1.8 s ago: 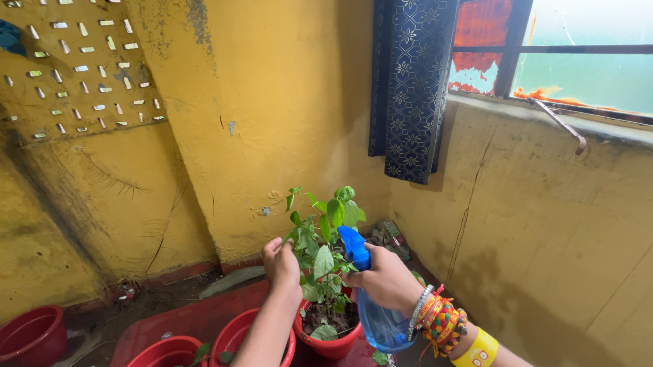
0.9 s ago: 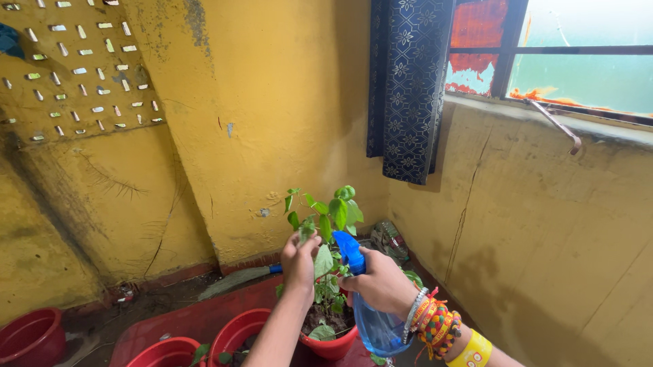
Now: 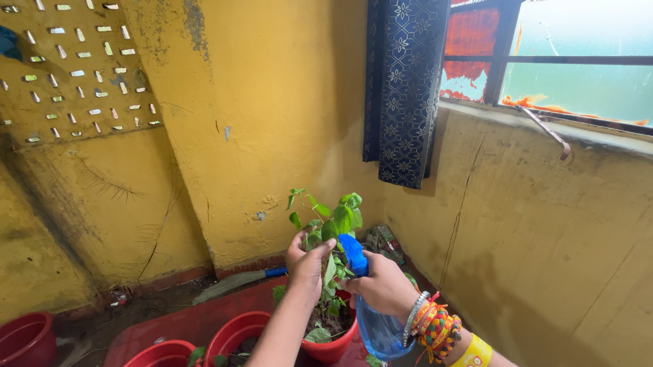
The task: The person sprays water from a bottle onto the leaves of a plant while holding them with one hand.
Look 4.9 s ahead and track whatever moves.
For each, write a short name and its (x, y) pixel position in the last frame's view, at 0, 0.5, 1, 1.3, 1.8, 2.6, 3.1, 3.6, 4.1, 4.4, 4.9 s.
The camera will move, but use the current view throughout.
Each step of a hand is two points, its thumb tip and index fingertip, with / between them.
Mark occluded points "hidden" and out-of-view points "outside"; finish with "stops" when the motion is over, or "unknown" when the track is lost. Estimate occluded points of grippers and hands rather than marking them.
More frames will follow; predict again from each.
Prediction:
blue spray bottle: (372, 303) (372, 304) (370, 300) (375, 300) (370, 297) (378, 308) (382, 308) (378, 307) (383, 308) (392, 303) (400, 303)
leafy green potted plant: (325, 252) (323, 253) (323, 252) (322, 249) (323, 250) (321, 253) (311, 254) (326, 253) (330, 256) (330, 259) (334, 271)
left hand: (332, 242)/(315, 225) (336, 245)/(318, 223) (339, 247)/(318, 221) (321, 234)/(309, 221) (307, 240)/(309, 228) (291, 239)/(319, 247) (297, 251)/(307, 252) (308, 237)/(332, 243) (318, 245)/(333, 249) (321, 251)/(334, 258) (347, 266)/(348, 258)
right hand: (342, 284)/(348, 275) (343, 285)/(351, 277) (341, 283)/(345, 272) (349, 282)/(352, 271) (342, 278)/(347, 267) (361, 294)/(366, 285) (364, 292)/(370, 286) (360, 294)/(364, 288) (365, 293)/(373, 283) (376, 287)/(381, 276) (381, 283)/(379, 268)

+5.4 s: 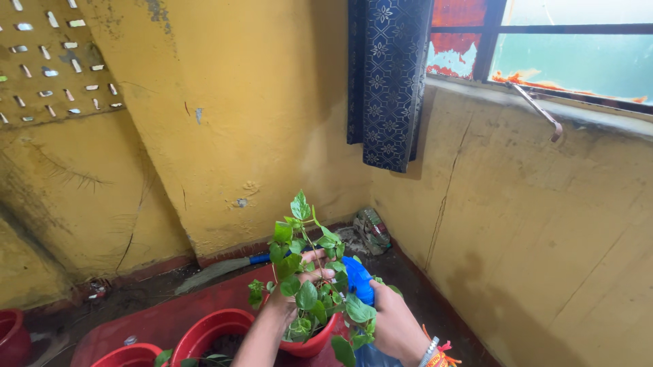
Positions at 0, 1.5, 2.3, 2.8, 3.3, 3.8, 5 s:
blue spray bottle: (368, 321) (369, 321) (359, 297) (351, 290) (350, 293) (344, 278) (336, 278)
leafy green potted plant: (308, 277) (307, 281) (297, 289) (295, 293) (292, 295) (290, 295) (282, 295)
left hand: (330, 273)/(333, 254) (328, 277)/(326, 252) (320, 284)/(285, 253) (321, 294)/(293, 258) (317, 294)/(291, 259) (317, 296)/(291, 261) (311, 298)/(297, 260)
right hand: (344, 308)/(347, 302) (343, 310)/(346, 304) (334, 286)/(330, 277) (330, 277)/(323, 265) (332, 279)/(332, 271) (324, 266)/(323, 260) (320, 266)/(326, 268)

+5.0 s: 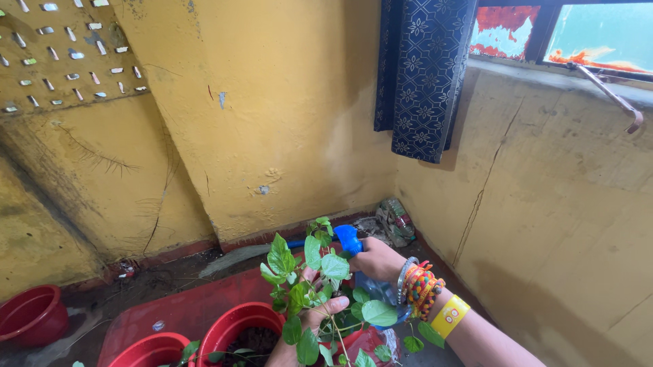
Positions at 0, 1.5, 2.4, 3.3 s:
blue spray bottle: (367, 278) (371, 288) (373, 287) (383, 295)
leafy green potted plant: (311, 296) (314, 293) (313, 291) (320, 269)
left hand: (343, 302)/(327, 257) (343, 297)/(313, 262) (343, 296)/(315, 261) (321, 263)/(322, 252)
right hand: (351, 265)/(357, 267) (346, 278)/(344, 275) (347, 276)/(340, 264) (360, 275)/(355, 261)

